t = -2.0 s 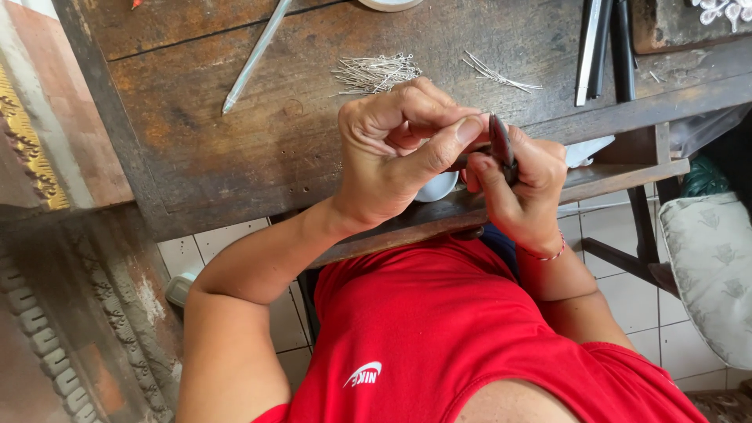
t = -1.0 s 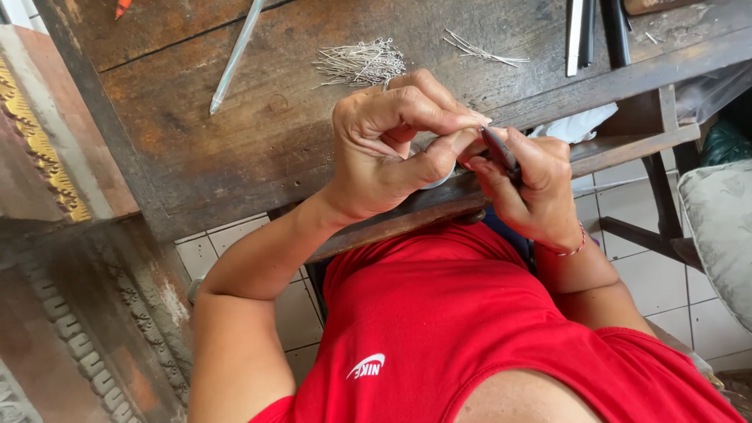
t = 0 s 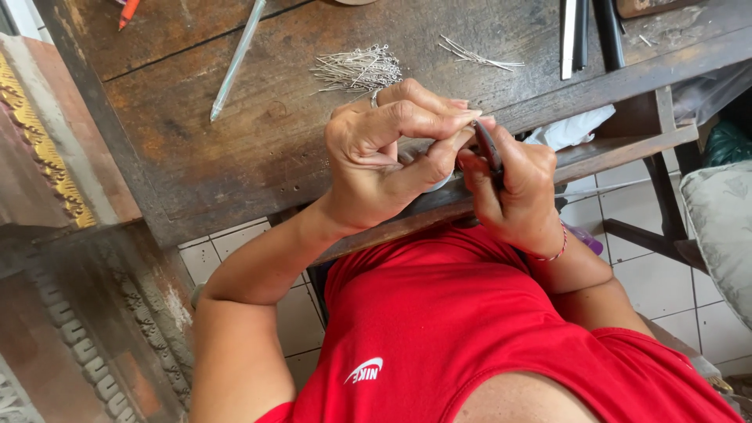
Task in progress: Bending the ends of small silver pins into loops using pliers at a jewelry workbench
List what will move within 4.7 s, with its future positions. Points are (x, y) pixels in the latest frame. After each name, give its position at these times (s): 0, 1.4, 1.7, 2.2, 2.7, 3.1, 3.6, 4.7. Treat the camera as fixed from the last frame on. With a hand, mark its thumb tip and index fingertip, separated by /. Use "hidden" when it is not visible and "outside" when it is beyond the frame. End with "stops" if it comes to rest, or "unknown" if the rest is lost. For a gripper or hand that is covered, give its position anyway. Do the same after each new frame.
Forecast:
dark-handled pliers: (490, 152) (527, 64) (509, 73) (545, 59) (538, 63) (549, 66) (522, 90) (506, 67)
small silver pin: hidden hidden hidden hidden hidden hidden (451, 83) (432, 67)
left hand: (456, 131)/(457, 135) (408, 79)/(408, 77) (374, 73)/(371, 51) (400, 69)/(371, 36) (403, 60)/(401, 58) (376, 69)/(366, 44) (446, 83)/(450, 82) (427, 73)/(428, 80)
right hand: (474, 151)/(468, 133) (510, 61)/(519, 50) (509, 72)/(519, 72) (529, 55)/(528, 69) (491, 64)/(494, 81) (498, 69)/(502, 81) (467, 99)/(484, 93) (485, 66)/(469, 53)

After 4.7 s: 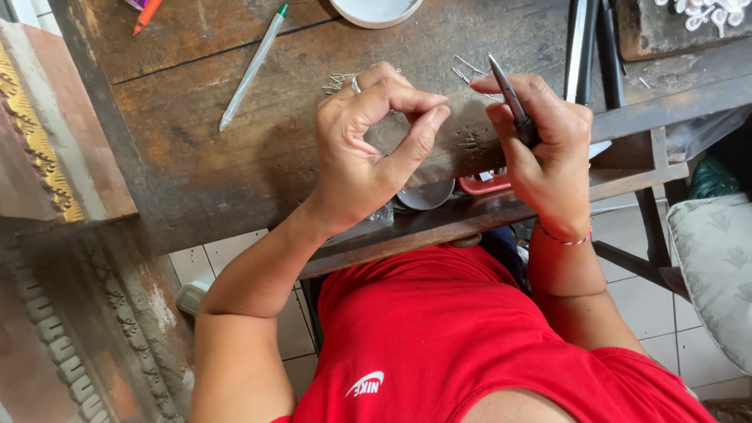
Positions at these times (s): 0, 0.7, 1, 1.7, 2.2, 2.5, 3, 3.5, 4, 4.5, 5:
dark-handled pliers: (515, 105) (511, 118) (482, 142) (478, 153) (481, 154) (490, 154) (482, 152) (502, 170) (505, 170) (502, 164) (509, 148)
small silver pin: (447, 103) (440, 93) (449, 102) (453, 115) (455, 121) (463, 128) (460, 127) (476, 157) (481, 153) (478, 149) (471, 132)
left hand: (442, 109)/(442, 116) (434, 109)/(436, 102) (437, 112)/(445, 114) (441, 123)/(445, 126) (441, 126)/(434, 129) (447, 135)/(442, 139) (448, 140)/(442, 143) (464, 164)/(464, 156) (470, 165)/(468, 158) (462, 166)/(467, 155) (456, 150)/(464, 141)
right hand: (495, 102)/(480, 87) (477, 126)/(464, 105) (463, 164)/(438, 170) (473, 181)/(450, 200) (471, 179)/(452, 187) (467, 174)/(450, 175) (471, 149)/(468, 148) (476, 186)/(461, 179) (478, 182)/(468, 185) (482, 170)/(487, 181) (498, 143)/(498, 144)

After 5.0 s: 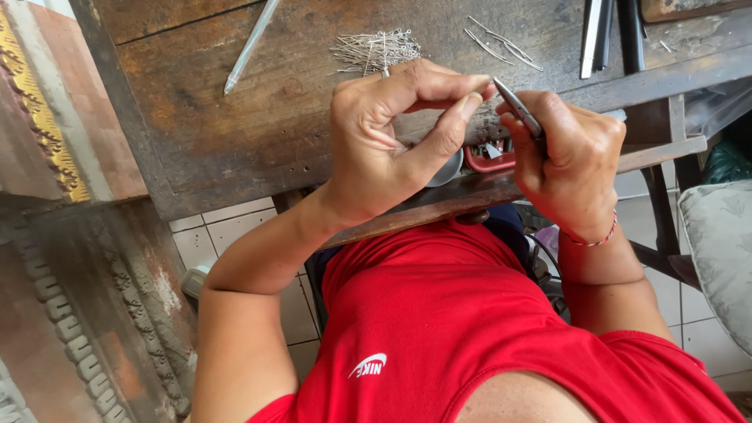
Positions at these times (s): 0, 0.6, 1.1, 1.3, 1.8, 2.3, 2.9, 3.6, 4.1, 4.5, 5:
dark-handled pliers: (523, 114) (517, 98) (523, 115) (516, 117) (509, 108) (571, 52) (522, 49) (503, 67) (523, 63) (555, 74) (582, 39)
small silver pin: (488, 83) (456, 79) (486, 96) (482, 96) (472, 83) (370, 25) hidden hidden hidden hidden hidden
left hand: (471, 103)/(481, 93) (459, 81)/(469, 79) (475, 101)/(483, 97) (471, 102)/(478, 101) (467, 87)/(469, 89) (387, 43)/(392, 35) (372, 23)/outside (374, 22)/(374, 7) (437, 64)/(435, 40) (491, 45)/(518, 3) (451, 27)/(450, 44)
right hand: (512, 109)/(512, 111) (512, 94)/(511, 85) (528, 103)/(512, 64) (510, 109)/(497, 77) (510, 100)/(492, 66) (558, 20)/(558, 26) (520, 49)/(531, 14) (523, 48)/(516, 48) (544, 65)/(529, 49) (544, 58)/(537, 57) (536, 42)/(558, 27)

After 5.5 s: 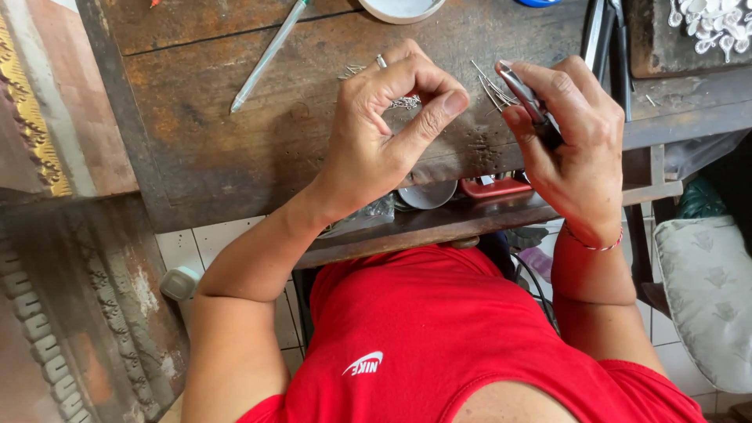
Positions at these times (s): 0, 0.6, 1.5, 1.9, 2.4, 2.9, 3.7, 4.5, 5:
dark-handled pliers: (531, 106) (550, 106) (519, 140) (493, 166) (494, 158) (492, 150) (495, 151) (505, 145) (511, 154)
small silver pin: (463, 94) (459, 95) (471, 104) (446, 129) (470, 117) (467, 114) (477, 122) (481, 113) (490, 125)
left hand: (462, 97)/(461, 110) (454, 97)/(438, 121) (465, 119)/(466, 111) (469, 139)/(473, 128) (465, 124)/(456, 124) (456, 118)/(449, 124) (463, 125)/(461, 121) (470, 120)/(472, 118) (472, 132)/(478, 129)
right hand: (510, 102)/(506, 67) (573, 99)/(553, 74) (487, 137)/(478, 123) (479, 188)/(454, 200) (484, 179)/(460, 199) (473, 170)/(451, 182) (468, 156)/(456, 156) (481, 155)/(471, 160) (485, 161)/(477, 171)

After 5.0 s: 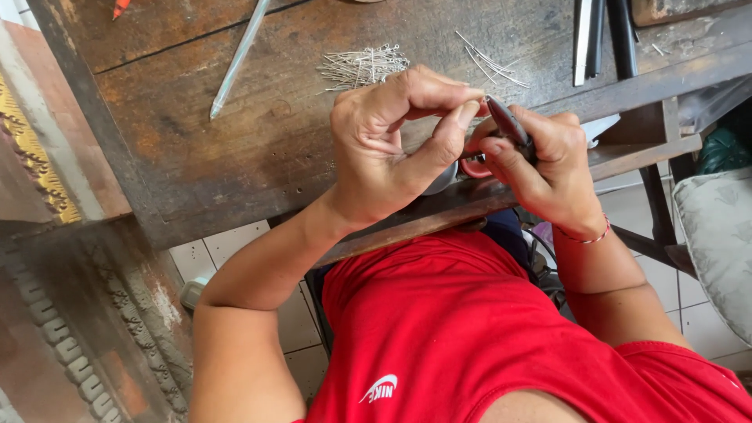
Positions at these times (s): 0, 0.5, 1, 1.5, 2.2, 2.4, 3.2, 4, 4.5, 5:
dark-handled pliers: (511, 128) (503, 131) (507, 120) (500, 119) (492, 102) (489, 102) (491, 119) (496, 116) (506, 104) (493, 117)
small silver pin: (483, 99) (470, 100) (468, 105) (466, 98) (453, 75) (450, 77) (458, 85) (459, 79) (455, 77) (460, 104)
left hand: (464, 110)/(471, 105) (453, 109)/(463, 97) (457, 111)/(463, 106) (458, 108)/(463, 100) (441, 85)/(447, 82) (441, 90)/(448, 85) (451, 94)/(454, 87) (443, 91)/(456, 102) (443, 94)/(452, 91) (458, 115)/(461, 104)
right hand: (484, 139)/(477, 150) (494, 129)/(475, 120) (510, 109)/(497, 66) (504, 117)/(487, 74) (513, 94)/(490, 51) (522, 98)/(490, 50) (473, 112)/(468, 86) (483, 117)/(477, 99) (496, 103)/(483, 73) (520, 120)/(493, 59)

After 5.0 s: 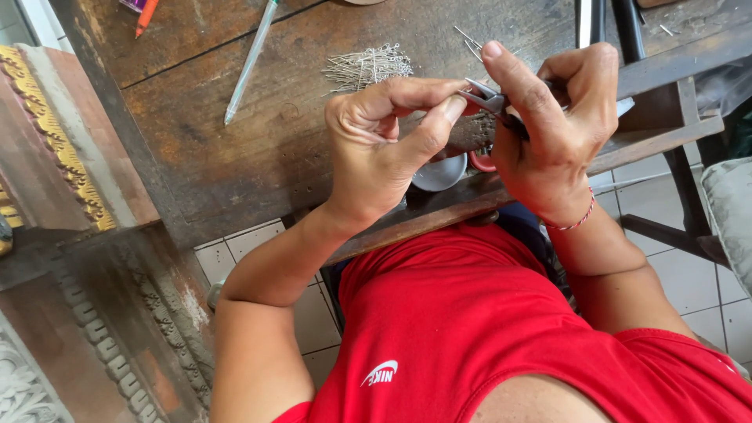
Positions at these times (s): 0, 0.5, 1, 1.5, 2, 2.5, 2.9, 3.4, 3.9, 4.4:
dark-handled pliers: (498, 106) (495, 110) (513, 79) (491, 88) (477, 84) (483, 77) (506, 136) (511, 117) (569, 155) (578, 137)
small silver pin: (462, 94) (463, 96) (458, 51) (453, 61) (441, 68) (447, 55) (451, 72) hidden hidden hidden
left hand: (461, 105)/(463, 94) (458, 108)/(463, 104) (452, 70)/(452, 56) (449, 74)/(450, 65) (438, 77)/(441, 73) (440, 72)/(440, 64) (438, 81)/(440, 80) (385, 72)/(372, 19) (438, 75)/(429, 7) (489, 43)/(482, 63)
right hand: (527, 107)/(495, 48) (524, 92)/(491, 56) (501, 74)/(490, 34) (502, 80)/(478, 37) (499, 64)/(473, 5) (513, 86)/(478, 7) (503, 133)/(512, 80) (540, 99)/(512, 72) (569, 115)/(548, 101) (565, 93)/(545, 90)

